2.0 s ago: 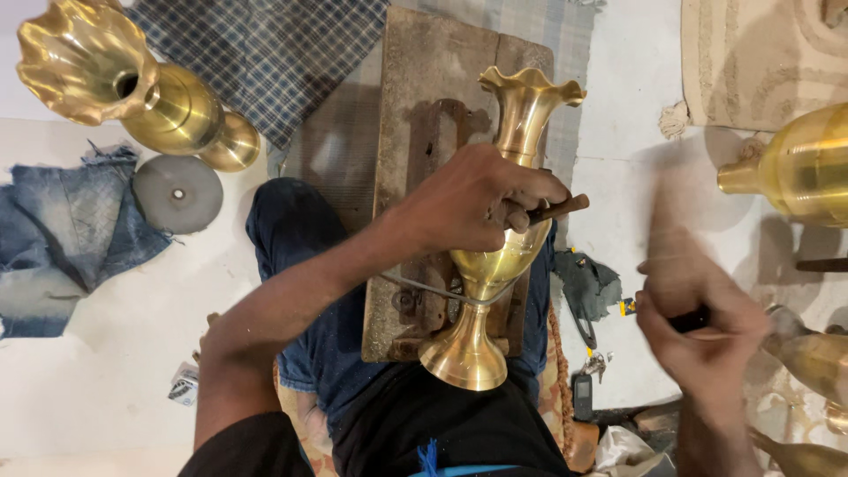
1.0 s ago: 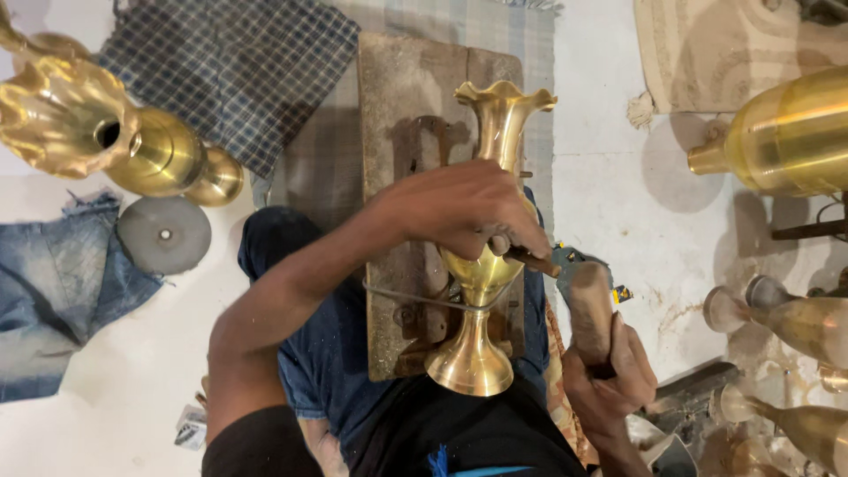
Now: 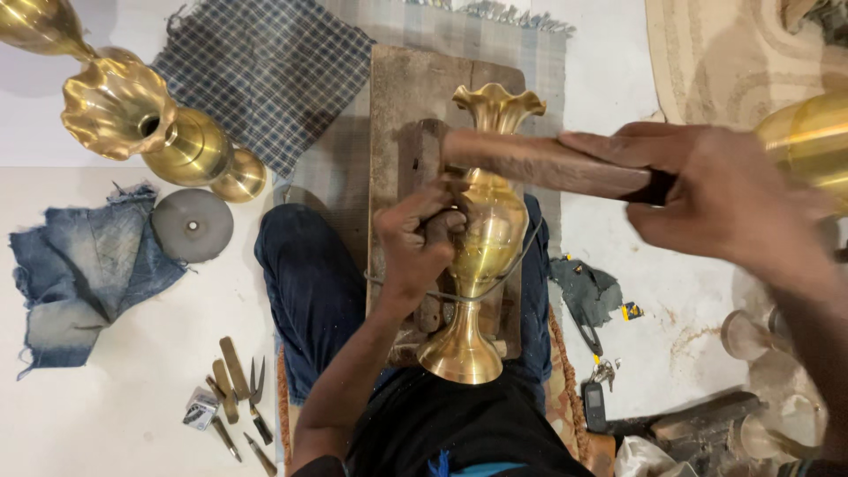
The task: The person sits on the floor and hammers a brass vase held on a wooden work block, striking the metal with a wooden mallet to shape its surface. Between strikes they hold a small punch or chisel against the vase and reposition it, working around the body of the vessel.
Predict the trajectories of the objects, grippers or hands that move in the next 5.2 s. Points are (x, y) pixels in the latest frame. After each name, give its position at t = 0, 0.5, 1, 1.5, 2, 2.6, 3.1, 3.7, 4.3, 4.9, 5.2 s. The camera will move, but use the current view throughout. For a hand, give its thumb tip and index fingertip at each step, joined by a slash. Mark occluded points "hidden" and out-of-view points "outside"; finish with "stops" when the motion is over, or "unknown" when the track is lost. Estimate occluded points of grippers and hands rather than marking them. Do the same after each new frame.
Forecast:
wooden mallet stick: (603, 175) (584, 214) (659, 173) (635, 244) (631, 307) (614, 240) (569, 168) (567, 175) (597, 174) (618, 285) (602, 331)
small metal chisel: (453, 209) (474, 205) (488, 200) (489, 211) (502, 235) (479, 217) (452, 212) (454, 200) (466, 213) (488, 238) (501, 255)
left hand: (453, 209)/(466, 184) (461, 207)/(482, 177) (463, 224)/(494, 179) (467, 223)/(513, 190) (474, 236)/(522, 224) (463, 221)/(492, 200) (439, 221)/(454, 197) (447, 218)/(455, 190) (460, 243)/(476, 201) (469, 248)/(500, 226) (473, 260)/(519, 251)
right hand: (634, 205)/(593, 149) (593, 247)/(579, 182) (639, 222)/(635, 148) (624, 275)/(629, 206) (620, 321)/(647, 282) (641, 282)/(633, 213) (605, 204)/(556, 136) (572, 200)/(542, 157) (601, 214)/(564, 127) (606, 311)/(622, 250) (592, 344)/(623, 308)

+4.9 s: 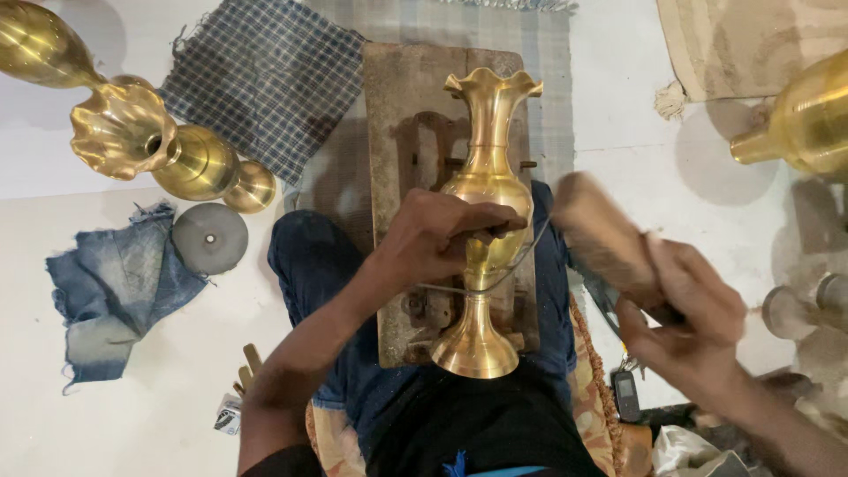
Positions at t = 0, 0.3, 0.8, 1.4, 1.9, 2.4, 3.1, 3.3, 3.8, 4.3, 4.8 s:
wooden mallet stick: (639, 268) (627, 317) (664, 274) (571, 161) (575, 145) (577, 155) (613, 269) (621, 313) (599, 342) (643, 247) (583, 181)
small metal chisel: (498, 229) (513, 245) (500, 228) (465, 215) (450, 212) (465, 217) (491, 237) (515, 249) (524, 284) (486, 235) (448, 232)
left hand: (479, 241)/(509, 215) (485, 252)/(531, 240) (478, 244)/(507, 211) (452, 241)/(454, 195) (445, 223)/(458, 213) (450, 227)/(462, 197) (496, 257)/(513, 228) (502, 270)/(526, 240) (497, 275)/(534, 277) (468, 243)/(487, 216) (447, 245)/(456, 237)
right hand: (629, 296)/(640, 230) (617, 331)/(646, 291) (627, 294)/(640, 263) (602, 199)/(527, 152) (574, 187)/(522, 110) (605, 197)/(533, 127) (624, 302)/(627, 241) (621, 338)/(637, 283) (604, 346)/(631, 327) (638, 285)/(635, 221) (597, 215)/(515, 145)

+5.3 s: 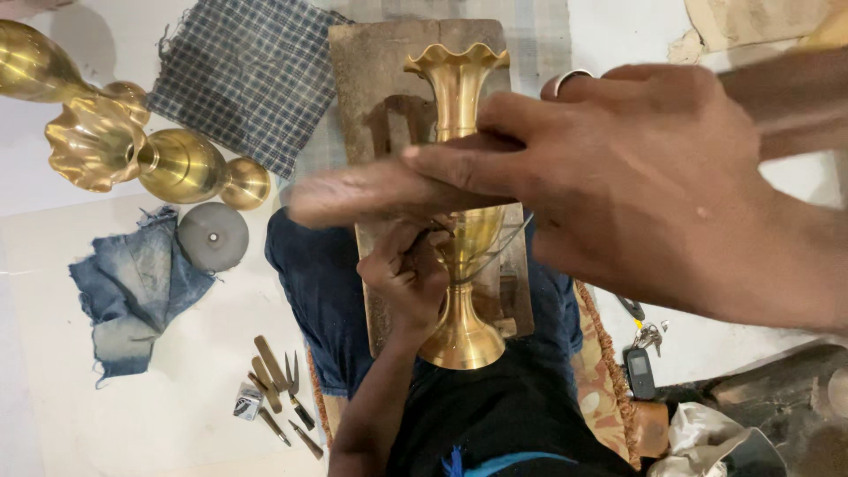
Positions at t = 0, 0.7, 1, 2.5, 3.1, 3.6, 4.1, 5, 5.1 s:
wooden mallet stick: (583, 146) (610, 226) (635, 322) (588, 322) (587, 311) (564, 292) (547, 308) (581, 312) (607, 313)
small metal chisel: (431, 225) (408, 208) (496, 220) (528, 252) (528, 232) (511, 156) (533, 193) (523, 222) (519, 224)
left hand: (419, 241)/(432, 217) (415, 227)/(429, 206) (472, 245)/(504, 194) (488, 237)/(547, 244) (489, 221)/(536, 221) (477, 183)/(523, 135) (495, 194)/(552, 185) (483, 215)/(537, 226) (484, 219)/(537, 222)
right hand: (561, 186)/(435, 157) (588, 247)/(599, 192) (555, 307)/(617, 273) (561, 336)/(593, 309) (571, 333)/(601, 293) (544, 329)/(567, 282) (531, 337)/(550, 292) (565, 340)/(594, 293) (567, 334)/(593, 287)

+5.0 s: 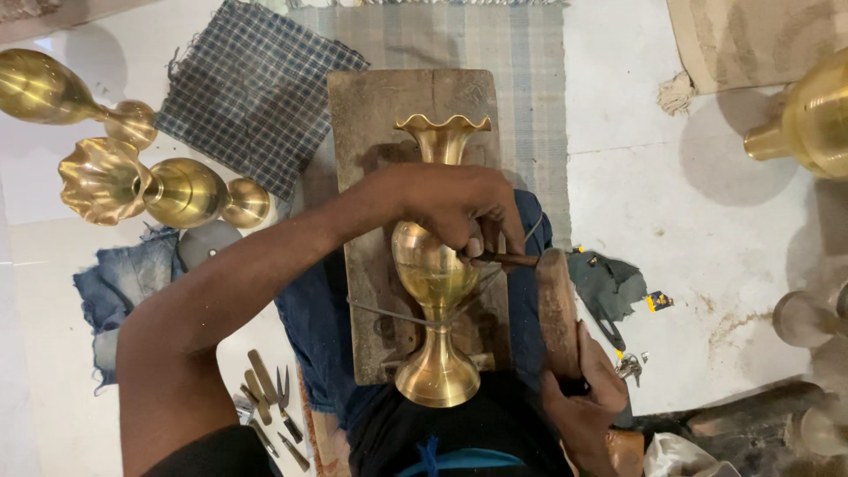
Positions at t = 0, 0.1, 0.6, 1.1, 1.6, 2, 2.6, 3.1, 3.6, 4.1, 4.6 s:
wooden mallet stick: (563, 342) (587, 345) (574, 341) (578, 321) (600, 269) (607, 213) (557, 156) (591, 201) (576, 280) (598, 260) (603, 201)
small metal chisel: (507, 258) (504, 260) (506, 254) (503, 246) (485, 225) (463, 208) (429, 224) (455, 220) (482, 216) (485, 215) (462, 207)
left hand: (470, 249)/(520, 263) (471, 252)/(521, 259) (468, 248)/(515, 256) (462, 244)/(513, 238) (453, 238)/(495, 216) (441, 242)/(461, 197) (426, 237)/(427, 208) (437, 252)/(461, 203) (447, 224)/(500, 204) (450, 222)/(493, 215) (439, 240)/(465, 188)
right hand: (546, 368)/(576, 323) (548, 363)/(576, 318) (556, 368)/(587, 326) (572, 348)/(594, 298) (606, 307)/(606, 236) (637, 258)/(599, 181) (609, 197)/(512, 130) (610, 240)/(579, 166) (571, 319)/(582, 261) (596, 296)/(600, 229) (632, 241)/(607, 158)

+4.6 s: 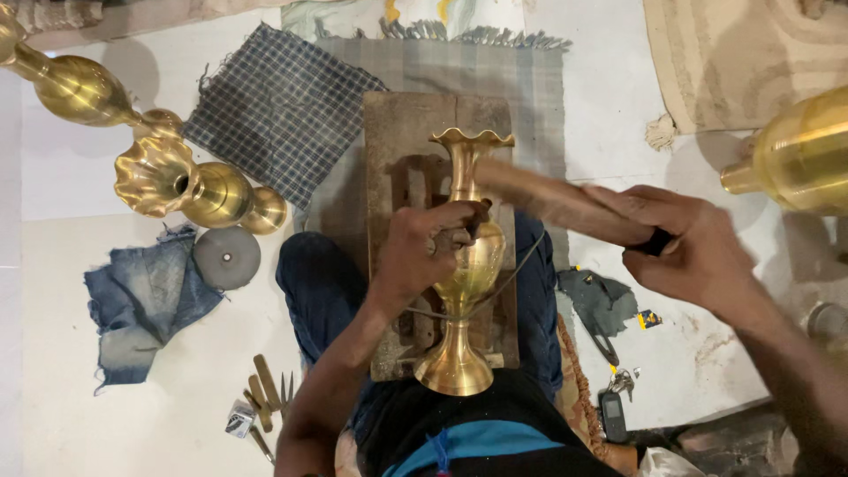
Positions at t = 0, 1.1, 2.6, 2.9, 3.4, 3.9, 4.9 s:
wooden mallet stick: (603, 219) (503, 154) (580, 334) (569, 328) (565, 305) (622, 246) (553, 157)
small metal chisel: (474, 220) (445, 224) (503, 260) (463, 212) (478, 223) (468, 231) (439, 226)
left hand: (451, 250)/(478, 202) (445, 246)/(444, 209) (477, 255)/(511, 255) (463, 229)/(471, 204) (451, 237)/(485, 202) (456, 241)/(476, 209) (438, 242)/(441, 217)
right hand: (629, 256)/(607, 181) (547, 199)/(455, 123) (589, 348)/(614, 313) (549, 363)/(577, 315) (558, 342)/(575, 285) (640, 279)/(616, 202) (569, 193)/(467, 130)

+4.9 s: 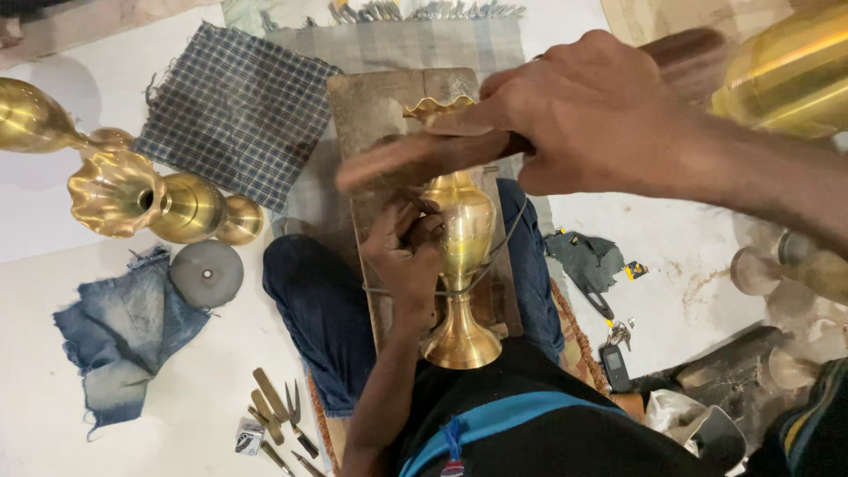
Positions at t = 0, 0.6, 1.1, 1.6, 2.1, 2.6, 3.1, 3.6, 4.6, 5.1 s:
wooden mallet stick: (530, 119) (489, 123) (545, 123) (576, 133) (593, 213) (599, 298) (575, 268) (574, 134) (496, 142) (499, 155)
small metal chisel: (424, 208) (425, 205) (443, 203) (449, 204) (470, 216) (493, 246) (453, 203) (446, 204) (432, 219) (432, 220)
left hand: (425, 225)/(425, 198) (431, 233)/(423, 199) (446, 213)/(444, 187) (441, 234)/(446, 187) (457, 238)/(474, 194) (474, 256)/(510, 242) (446, 215)/(460, 184) (446, 223)/(453, 193) (441, 230)/(430, 209) (442, 228)/(442, 217)
right hand: (550, 153)/(440, 104) (519, 151)/(420, 120) (561, 167)/(512, 79) (590, 175)/(548, 112) (602, 240)/(579, 180) (595, 303)/(610, 287) (557, 298)/(576, 252) (601, 174)/(548, 125) (514, 174)/(427, 124) (529, 175)/(432, 156)

